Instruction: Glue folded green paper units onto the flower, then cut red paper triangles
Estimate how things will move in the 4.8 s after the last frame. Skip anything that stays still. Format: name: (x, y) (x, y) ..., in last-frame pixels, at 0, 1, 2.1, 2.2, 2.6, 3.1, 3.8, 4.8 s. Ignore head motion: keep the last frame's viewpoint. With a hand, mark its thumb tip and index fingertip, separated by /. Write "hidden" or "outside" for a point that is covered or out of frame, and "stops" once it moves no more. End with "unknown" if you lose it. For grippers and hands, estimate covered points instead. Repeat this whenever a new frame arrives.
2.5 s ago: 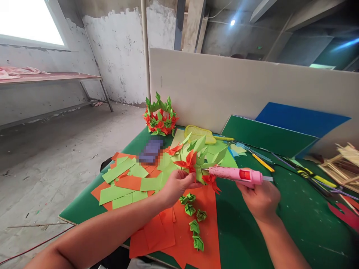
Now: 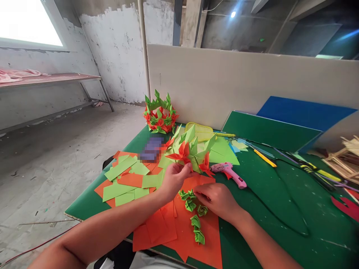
folded green paper rose: (191, 195) (200, 168) stops
left hand: (195, 163)/(198, 167) (201, 172)/(202, 174) (200, 170)/(202, 173) (199, 170)/(202, 173) (200, 169)/(203, 170) (200, 169)/(202, 171) (200, 168)/(203, 171) (201, 170)/(201, 180)
right hand: (198, 192)/(195, 196) (210, 172)/(204, 171) (209, 174)/(202, 172) (209, 173)/(202, 172) (207, 173)/(200, 170) (208, 167)/(205, 169) (209, 167)/(206, 172) (205, 169)/(206, 174)

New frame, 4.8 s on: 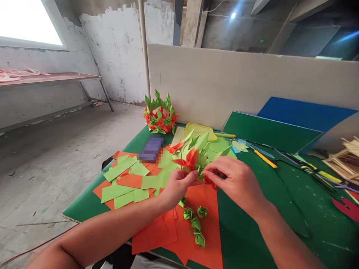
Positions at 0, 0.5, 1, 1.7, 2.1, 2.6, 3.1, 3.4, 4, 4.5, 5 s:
folded green paper rose: (200, 171) (201, 171) (201, 171) (201, 170) (201, 171) (201, 171) (198, 165) (193, 157) hidden hidden hidden
left hand: (202, 171)/(202, 181) (203, 171)/(205, 182) (202, 170)/(202, 182) (203, 171)/(207, 180) (202, 170)/(207, 178) (202, 171)/(207, 176) (195, 162)/(199, 169) (200, 172)/(198, 162) (191, 159)/(193, 159) (193, 159)/(193, 150) (195, 161)/(189, 147)
right hand: (206, 170)/(207, 175) (209, 169)/(208, 175) (208, 169)/(208, 174) (209, 169)/(209, 175) (209, 169)/(209, 176) (209, 169)/(209, 176) (219, 161)/(215, 158) (236, 160)/(236, 157) (239, 162)/(237, 161) unknown

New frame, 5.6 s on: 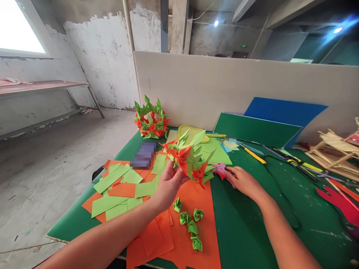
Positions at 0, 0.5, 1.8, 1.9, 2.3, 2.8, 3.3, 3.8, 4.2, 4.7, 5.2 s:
pink hot glue gun: (222, 170) (235, 160) (227, 163) (228, 163) (226, 166) (229, 166) (228, 168) (227, 168) (229, 169) (231, 168) (229, 173)
left hand: (187, 167)/(185, 155) (188, 168)/(188, 159) (193, 172)/(196, 169) (193, 172)/(195, 169) (193, 172)/(195, 167) (194, 172)/(196, 169) (192, 171)/(195, 168) (194, 173)/(197, 170) stops
right hand: (225, 172)/(225, 169) (234, 166)/(241, 168) (230, 169)/(232, 164) (231, 168)/(233, 164) (227, 170)/(233, 172) (232, 169)/(234, 168) (225, 171)/(233, 173) (230, 169)/(232, 168) (227, 170)/(233, 171) (232, 169)/(235, 169) (224, 173)/(232, 168)

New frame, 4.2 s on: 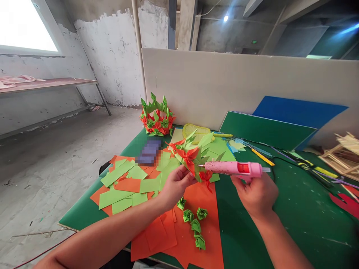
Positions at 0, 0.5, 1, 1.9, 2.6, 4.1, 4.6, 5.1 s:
pink hot glue gun: (236, 169) (238, 168) (236, 173) (249, 160) (222, 170) (229, 177) stops
folded green paper rose: (201, 214) (201, 214) (201, 214) (201, 214) (201, 214) (206, 178) (195, 165) (195, 165)
left hand: (199, 172)/(202, 168) (200, 172)/(203, 169) (201, 173)/(204, 170) (199, 171)/(201, 168) (188, 165)/(189, 163) (194, 168)/(196, 166) (196, 171)/(198, 167) (200, 173)/(198, 168)
right hand: (233, 170)/(239, 171) (239, 169)/(242, 169) (230, 173)/(239, 168) (235, 165)/(249, 163) (222, 175)/(231, 172) (212, 181)/(213, 180) (203, 165)/(200, 167) (202, 166)/(199, 168)

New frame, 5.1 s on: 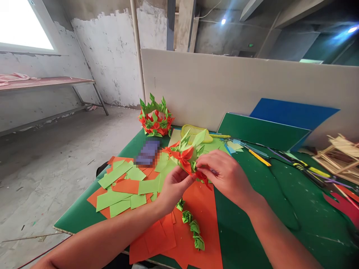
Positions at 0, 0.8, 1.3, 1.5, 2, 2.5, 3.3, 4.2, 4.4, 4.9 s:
green and orange paper flower crown: (188, 155) (188, 155) (188, 156) (187, 156) (187, 156) (187, 156) (189, 153) (176, 146) (180, 150) (188, 151)
pink hot glue gun: (228, 177) (228, 177) (228, 177) (228, 177) (228, 177) (228, 177) (228, 177) (220, 174) (221, 173) (230, 155)
folded green paper rose: (194, 166) (193, 167) (193, 168) (193, 168) (193, 168) (193, 169) (188, 158) hidden hidden hidden
left hand: (199, 174)/(197, 169) (198, 174)/(197, 172) (198, 174)/(198, 173) (198, 174)/(199, 173) (199, 175)/(197, 175) (199, 175)/(198, 175) (195, 169)/(191, 158) (179, 158)/(179, 158) (182, 159)/(181, 158) (182, 160)/(172, 159)
right hand: (202, 166)/(198, 169) (200, 167)/(195, 172) (201, 166)/(196, 173) (202, 166)/(197, 174) (201, 167)/(197, 174) (201, 167)/(197, 174) (219, 154)/(210, 151) (221, 177)/(232, 179) (222, 183)/(228, 181) (237, 163)/(236, 159)

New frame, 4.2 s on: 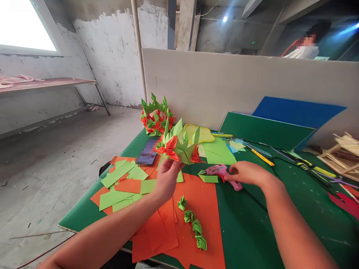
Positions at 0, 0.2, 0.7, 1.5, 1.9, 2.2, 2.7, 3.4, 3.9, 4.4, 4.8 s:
green and orange paper flower crown: (178, 146) (183, 150) (190, 151) (198, 153) stops
pink hot glue gun: (223, 173) (224, 173) (233, 155) (242, 133) (226, 142) (224, 143) (224, 143) (226, 142) (226, 143) (225, 143) (240, 134)
left hand: (182, 158)/(181, 158) (184, 159)/(183, 158) (185, 159)/(175, 158) (192, 167)/(184, 150) stops
right hand: (224, 177)/(234, 178) (225, 183)/(230, 181) (240, 162)/(239, 159) (235, 147)/(246, 140) (228, 149)/(237, 145) (230, 148)/(233, 143) (229, 148)/(234, 144) (232, 147)/(236, 144) (230, 149)/(236, 146) (233, 147)/(234, 144) (232, 145)/(245, 136)

